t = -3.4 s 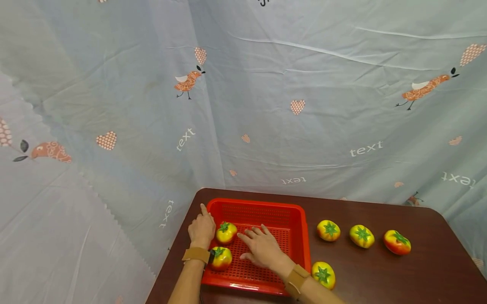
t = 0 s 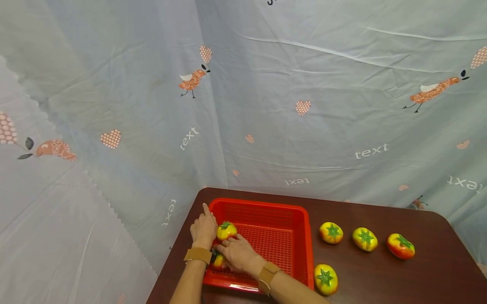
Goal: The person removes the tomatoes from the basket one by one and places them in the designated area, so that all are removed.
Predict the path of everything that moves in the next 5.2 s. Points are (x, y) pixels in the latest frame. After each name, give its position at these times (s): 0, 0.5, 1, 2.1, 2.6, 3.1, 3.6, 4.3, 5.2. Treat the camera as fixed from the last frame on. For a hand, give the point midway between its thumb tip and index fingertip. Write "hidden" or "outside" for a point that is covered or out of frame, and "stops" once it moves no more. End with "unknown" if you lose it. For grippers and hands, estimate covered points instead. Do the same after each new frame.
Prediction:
yellow-red tomato: (219, 259) (222, 257) (227, 252) (237, 232) (247, 223) (257, 215) (274, 208) (309, 201) (347, 215)
right hand: (209, 256) (213, 254) (217, 249) (228, 230) (237, 222) (246, 215) (263, 207) (298, 201) (335, 216)

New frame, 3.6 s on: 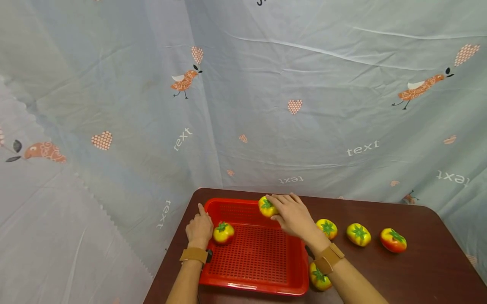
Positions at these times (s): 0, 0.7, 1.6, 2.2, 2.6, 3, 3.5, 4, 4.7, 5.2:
yellow-red tomato: (269, 206) (303, 199) (340, 211) (362, 242) (363, 250) (362, 262) (358, 274) (355, 275) stops
right hand: (258, 206) (292, 199) (329, 213) (350, 241) (352, 252) (351, 264) (345, 273) (341, 274) stops

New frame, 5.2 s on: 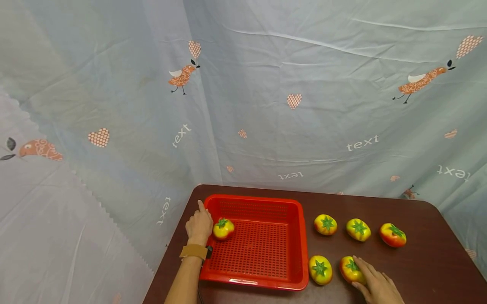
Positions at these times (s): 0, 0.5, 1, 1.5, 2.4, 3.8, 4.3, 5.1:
right hand: (339, 269) (341, 262) (342, 241) (329, 226) (297, 202) (260, 199) (249, 202) (230, 210)

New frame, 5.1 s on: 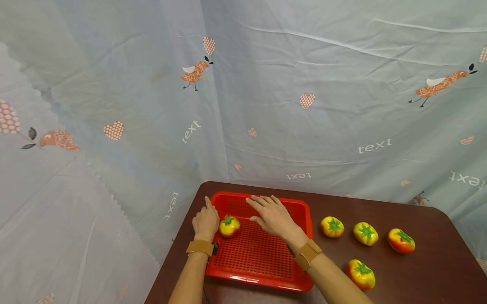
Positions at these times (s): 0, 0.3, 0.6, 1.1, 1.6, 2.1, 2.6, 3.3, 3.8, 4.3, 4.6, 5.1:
yellow-red tomato: (229, 226) (229, 226) (229, 226) (229, 226) (229, 226) (228, 226) (228, 227) (232, 221) (237, 214) (245, 207) (257, 201) (268, 200)
right hand: (238, 208) (232, 214) (229, 217) (225, 220) (222, 223) (220, 223) (220, 224) (224, 218) (229, 211) (238, 204) (248, 199) (260, 198)

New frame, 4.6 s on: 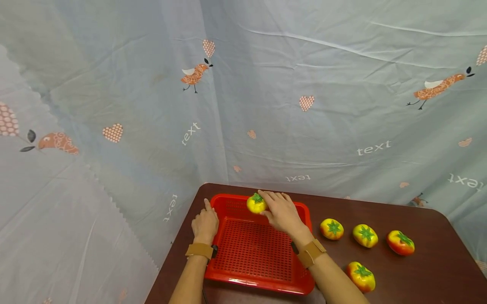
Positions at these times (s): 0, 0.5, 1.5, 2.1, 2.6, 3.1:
yellow-red tomato: (257, 203) (268, 202) (320, 208) (342, 214) (361, 226) (394, 242)
right hand: (248, 201) (259, 200) (311, 208) (333, 213) (354, 224) (384, 240)

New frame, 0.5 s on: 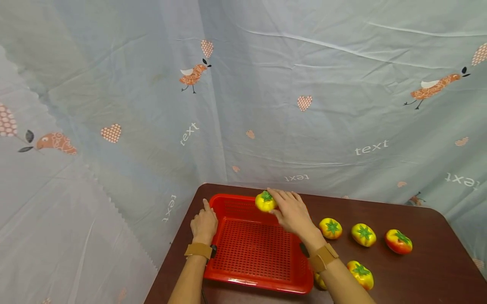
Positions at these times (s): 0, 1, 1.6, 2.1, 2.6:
yellow-red tomato: (266, 202) (318, 208) (340, 214) (359, 225) (392, 241)
right hand: (258, 200) (309, 208) (331, 213) (352, 223) (382, 239)

